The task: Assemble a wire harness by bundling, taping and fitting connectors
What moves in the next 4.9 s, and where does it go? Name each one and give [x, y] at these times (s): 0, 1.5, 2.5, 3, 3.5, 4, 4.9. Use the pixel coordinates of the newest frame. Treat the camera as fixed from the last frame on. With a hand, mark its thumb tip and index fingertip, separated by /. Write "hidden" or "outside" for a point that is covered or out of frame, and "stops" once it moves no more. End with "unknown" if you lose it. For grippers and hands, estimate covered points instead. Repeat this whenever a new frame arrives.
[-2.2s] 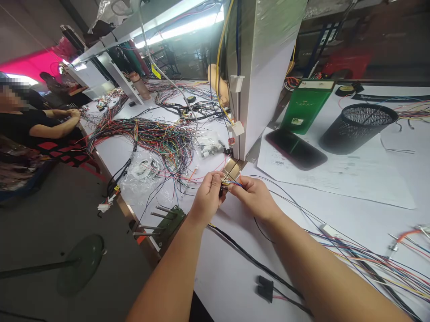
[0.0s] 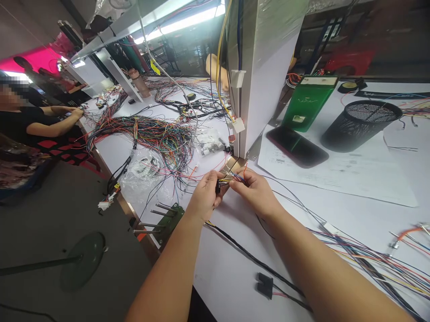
left hand: [216, 169]/[222, 178] [215, 168]/[222, 178] [215, 169]/[220, 177] [216, 169]/[222, 176] [216, 171]/[222, 179] [218, 170]/[222, 177] [221, 172]/[223, 169]
right hand: [231, 182]/[235, 187] [230, 187]/[234, 193] [229, 188]/[236, 193] [228, 186]/[236, 194] [224, 189]/[226, 195] [230, 180]/[226, 187] [232, 179]/[226, 186]

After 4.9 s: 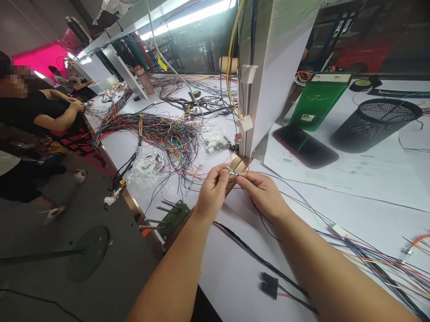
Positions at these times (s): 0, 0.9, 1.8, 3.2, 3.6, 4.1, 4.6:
bundle of multicolored wires: [238, 175] [239, 182] [234, 187] [232, 186] [233, 187] [236, 177] [238, 178]
left hand: [227, 170]/[229, 167] [219, 167]/[225, 173] unknown
right hand: [238, 177]/[232, 184] [237, 190]/[231, 189] [232, 193]/[238, 197] [229, 192]/[234, 199] [230, 193]/[233, 199] [236, 180]/[234, 191] [235, 181]/[235, 193]

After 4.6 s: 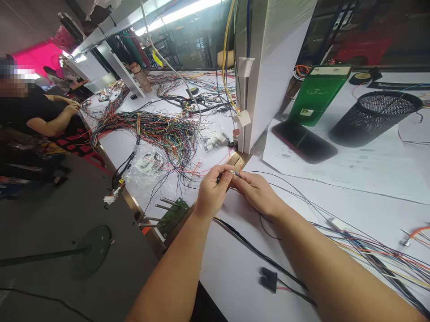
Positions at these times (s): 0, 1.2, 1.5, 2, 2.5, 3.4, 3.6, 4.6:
bundle of multicolored wires: [236, 174] [235, 183] [235, 184] [235, 184] [232, 181] [233, 176] [231, 178] [234, 184]
left hand: [231, 172]/[232, 168] [220, 166]/[223, 172] [220, 166]/[223, 173] [222, 165]/[224, 174] [223, 165]/[225, 171] [227, 167]/[227, 170] [217, 164]/[227, 171] [219, 163]/[222, 177]
right hand: [233, 177]/[234, 190] [234, 189]/[240, 191] [234, 189]/[239, 191] [232, 189]/[235, 192] [229, 184]/[231, 187] [235, 175]/[236, 178] [234, 178]/[237, 183] [234, 191]/[239, 192]

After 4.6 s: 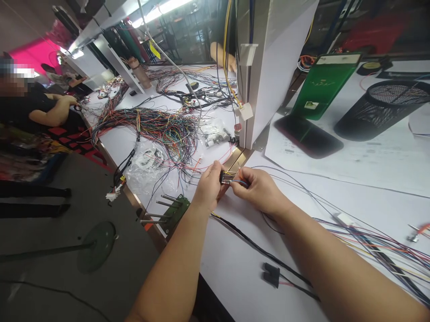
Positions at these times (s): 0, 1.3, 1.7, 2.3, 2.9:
right hand: [235, 187]/[241, 188] [234, 179]/[236, 173] [236, 177]/[234, 180] [238, 180]/[244, 186] [238, 181]/[246, 185]

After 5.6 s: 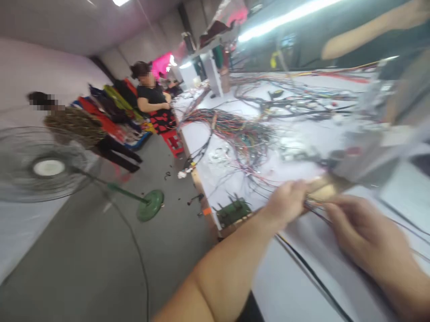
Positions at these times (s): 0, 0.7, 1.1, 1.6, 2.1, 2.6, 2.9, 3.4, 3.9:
small black connector housing: [306, 202] [304, 194] [305, 194] [306, 195] [308, 198] [305, 192] [296, 200] [297, 205] [293, 195]
bundle of multicolored wires: [318, 208] [319, 202] [320, 203] [318, 200] [320, 200] [312, 201] [304, 208] [336, 259] [350, 269]
left hand: [312, 179]/[312, 195] [306, 175]/[306, 190] [307, 175]/[307, 189] [309, 175]/[306, 190] [314, 177]/[311, 193] [307, 174]/[302, 186] [304, 184]/[297, 191] [307, 188]/[297, 198] [315, 206]/[301, 202]
right hand: [326, 210]/[325, 208] [329, 207]/[322, 209] [332, 208]/[325, 211] [324, 208]/[318, 213] [322, 209]/[318, 216] [305, 204]/[303, 198] [301, 204]/[295, 221] [371, 310]/[373, 320] outside/[418, 237]

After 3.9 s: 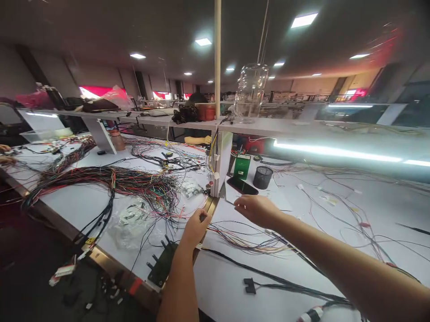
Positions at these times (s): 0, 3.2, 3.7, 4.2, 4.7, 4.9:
small black connector housing: [203, 216] hidden hidden [210, 219] [213, 219] [214, 219]
bundle of multicolored wires: [232, 236] [238, 242] [224, 241] [217, 220] stops
left hand: [212, 216]/[207, 219] [219, 213]/[221, 214] [211, 210]/[212, 211] [210, 206]/[212, 212] stops
right hand: [238, 207]/[235, 208] [246, 219]/[241, 217] [197, 210]/[193, 205] [221, 218]/[216, 220] [224, 221]/[225, 226] [225, 221]/[226, 226]

